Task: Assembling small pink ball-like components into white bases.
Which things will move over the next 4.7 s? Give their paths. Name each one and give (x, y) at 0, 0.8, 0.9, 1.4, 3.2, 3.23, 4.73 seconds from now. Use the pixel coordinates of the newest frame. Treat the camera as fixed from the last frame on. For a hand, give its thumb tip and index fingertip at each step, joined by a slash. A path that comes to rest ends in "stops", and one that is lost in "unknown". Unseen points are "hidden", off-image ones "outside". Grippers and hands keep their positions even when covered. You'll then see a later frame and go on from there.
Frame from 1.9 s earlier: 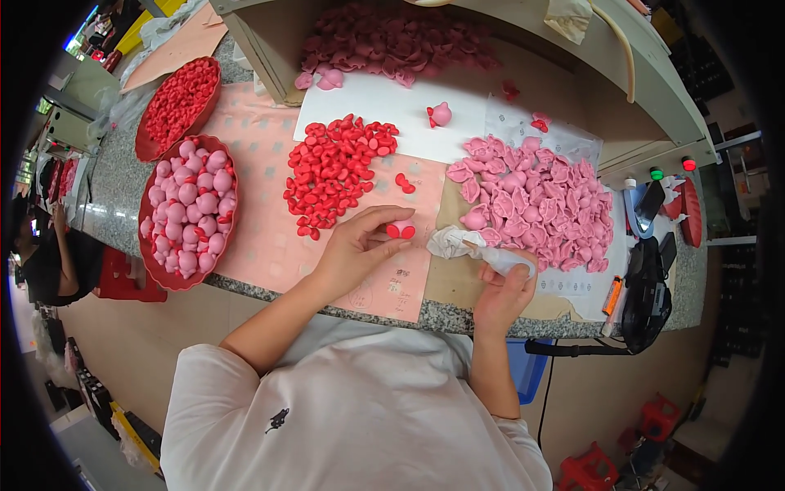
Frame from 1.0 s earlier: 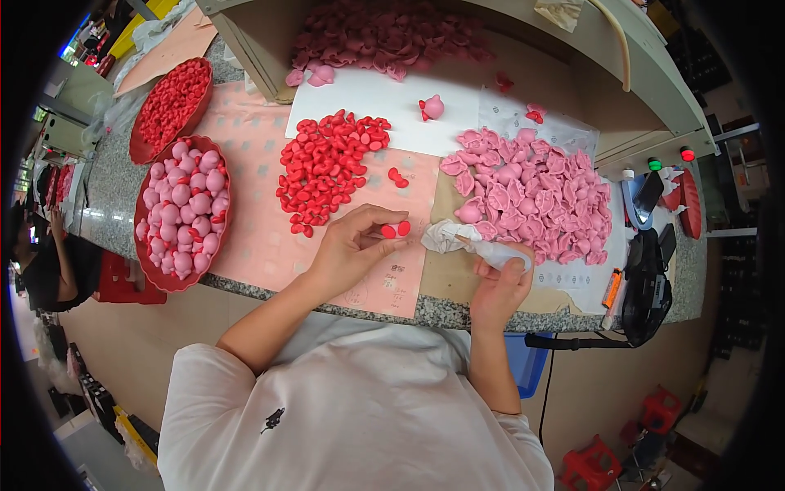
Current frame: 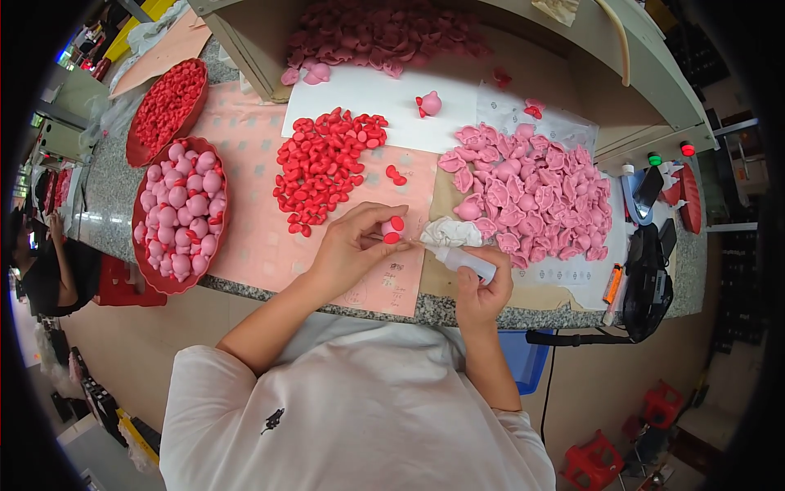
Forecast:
small translucent glue bottle: (466, 263) (459, 260) (459, 260) (457, 260) (444, 244) (444, 244) (431, 238)
left hand: (396, 245)/(404, 211) (396, 245)/(403, 213) (395, 245)/(403, 213) (400, 246)/(402, 215) (395, 250)/(404, 207) (394, 249)/(404, 208) (377, 241)/(386, 230)
right hand: (461, 267)/(471, 253) (451, 264)/(465, 250) (451, 265)/(464, 251) (450, 265)/(463, 251) (416, 237)/(414, 220) (414, 235)/(409, 217) (401, 241)/(395, 231)

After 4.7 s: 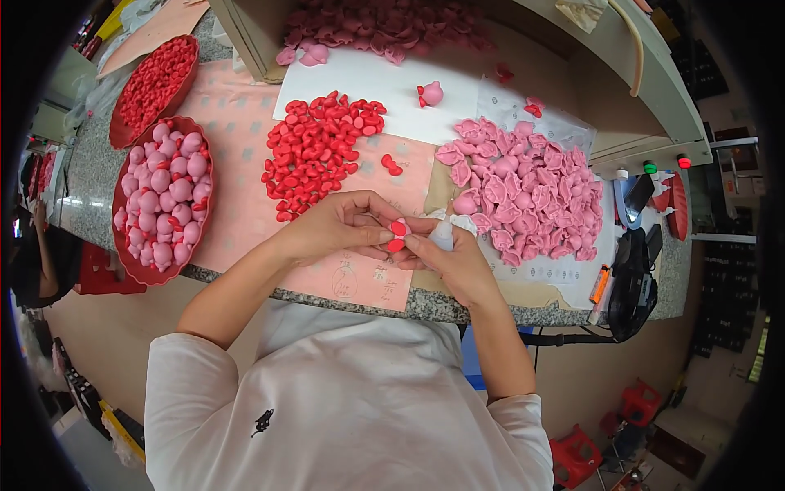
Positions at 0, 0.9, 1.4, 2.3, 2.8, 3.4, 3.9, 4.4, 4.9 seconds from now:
small translucent glue bottle: (442, 236) (442, 242) (442, 245) (432, 241) (436, 244) (437, 244) (451, 242) (480, 255) (436, 255)
crumpled white tissue: (460, 223) (460, 223) (460, 223) (460, 223) (460, 223) (460, 223) (460, 223) (445, 225) (398, 210)
pink ball toy with red feet: (397, 234) (397, 242) (398, 245) (388, 246) (392, 247) (392, 246) (404, 238) (402, 223) (370, 232)
left hand: (386, 237)/(395, 224) (388, 242)/(394, 231) (388, 245)/(393, 234) (375, 251)/(386, 233) (380, 258)/(388, 237) (379, 255)/(387, 235) (392, 248)/(400, 229) (396, 238)/(402, 208) (401, 250)/(400, 223)
right hand: (411, 238)/(402, 225) (410, 247)/(403, 232) (410, 248)/(403, 234) (400, 249)/(396, 235) (403, 252)/(399, 237) (402, 251)/(399, 236) (417, 238)/(411, 217) (470, 243)/(479, 225) (422, 243)/(431, 228)

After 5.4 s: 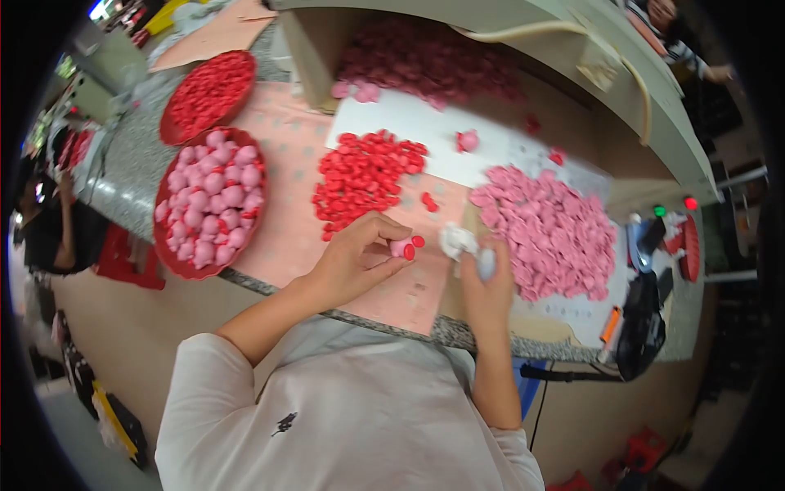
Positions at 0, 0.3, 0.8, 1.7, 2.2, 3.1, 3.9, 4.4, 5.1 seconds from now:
small translucent glue bottle: (486, 263) (504, 294) (562, 308) (535, 287) (518, 275) (479, 328) (412, 342) (400, 346) (430, 319)
crumpled white tissue: (457, 242) (474, 246) stops
pink ball toy with red feet: (405, 248) (146, 144) hidden hidden hidden hidden hidden hidden hidden
pink ball toy with red feet: (467, 141) (467, 141) (467, 141) (436, 221) (435, 234) hidden hidden hidden hidden
pink ball toy with red feet: hidden hidden hidden hidden hidden hidden hidden (68, 229) (98, 191)
left hand: (400, 258)/(402, 232) (152, 151)/(143, 133) (513, 141)/(520, 102) (461, 204)/(476, 191) (454, 219)/(468, 205) (106, 219)/(109, 204) (118, 261)/(102, 228) (74, 222)/(57, 228) (103, 199)/(94, 181)
right hand: (468, 255)/(475, 251) (480, 280)/(488, 260) (552, 286)/(548, 275) (515, 272)/(523, 260) (498, 272)/(517, 266) (455, 320)/(471, 313) (387, 336)/(405, 325) (375, 336)/(402, 319) (407, 306)/(422, 303)

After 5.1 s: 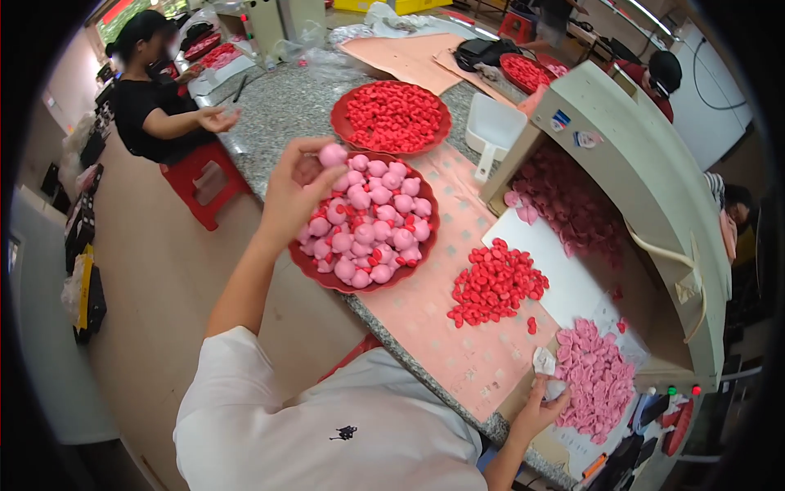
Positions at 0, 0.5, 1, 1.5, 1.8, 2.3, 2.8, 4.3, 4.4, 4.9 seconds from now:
small translucent glue bottle: (554, 390) (555, 373) (564, 372) (559, 373) (558, 373) (560, 375) (581, 385) (572, 385) stops
pink ball toy with red feet: (332, 156) (550, 341) (556, 345) (554, 342) (552, 343) (549, 346) (554, 353) stops
left hand: (339, 171)/(331, 140) (548, 353)/(559, 333) (549, 354)/(564, 333) (550, 355)/(562, 328) (549, 356)/(559, 334) (546, 358)/(556, 337) (549, 363)/(561, 345) stops
right hand: (544, 380)/(551, 380) (541, 371)/(556, 363) (549, 370)/(561, 361) (545, 371)/(559, 363) (544, 372)/(558, 364) (548, 375)/(559, 367) (578, 385)/(584, 381) (566, 386)/(575, 382) (566, 385)/(575, 382) (560, 385)/(573, 382)

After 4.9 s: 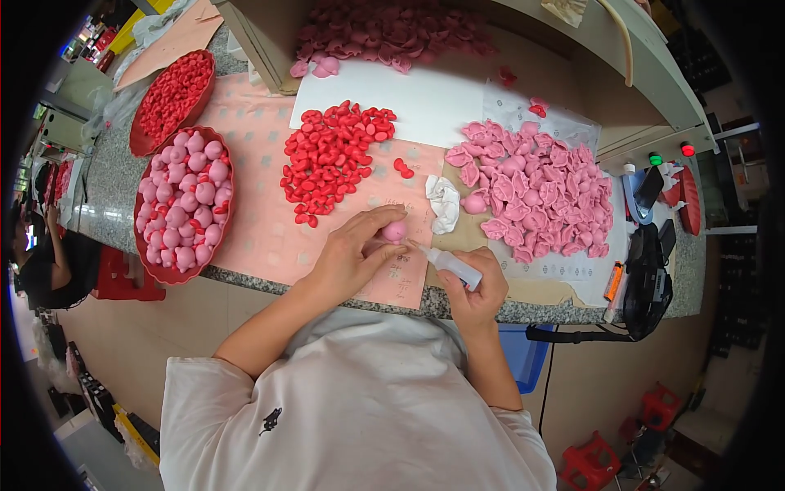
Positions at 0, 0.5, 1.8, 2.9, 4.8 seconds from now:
small translucent glue bottle: (454, 266) (483, 250) (408, 235) (416, 253) (437, 256)
crumpled white tissue: (443, 204) (443, 204) (398, 221) (470, 221) (470, 221)
pink ball toy with red feet: (395, 230) (392, 232) hidden (374, 234) (409, 236)
left hand: (400, 247)/(401, 211) (398, 252)/(398, 213) (368, 252)/(376, 218) (385, 251)/(369, 221) unknown
right hand: (434, 271)/(454, 258) (466, 252)/(482, 242) (380, 238)/(393, 228) (387, 251)/(395, 225) (405, 249)/(410, 225)

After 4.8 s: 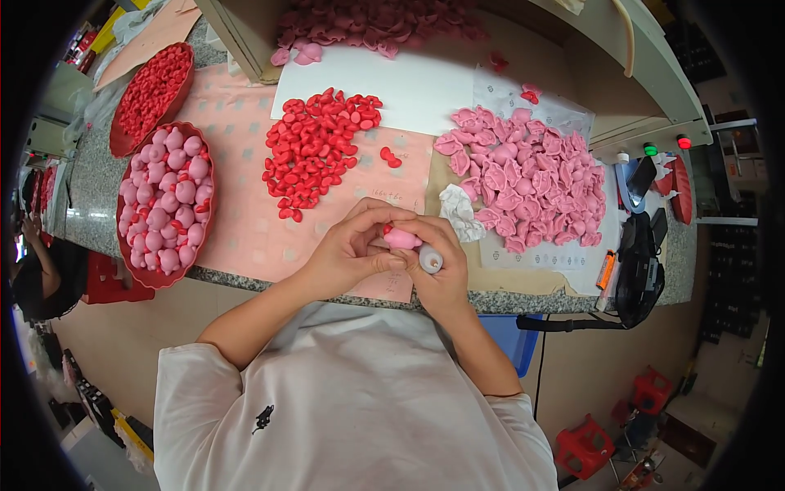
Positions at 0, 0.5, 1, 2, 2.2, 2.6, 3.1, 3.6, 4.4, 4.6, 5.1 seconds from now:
small translucent glue bottle: (430, 259) (430, 259) (430, 259) (456, 247) (461, 250) (466, 238) (461, 229) (460, 230) (449, 246) (448, 241) (460, 240)
pink ball toy with red feet: (400, 238) (397, 238) (400, 238) (428, 228) (435, 230) (441, 216) (436, 208) (434, 209) (421, 222) (421, 218) (432, 217)

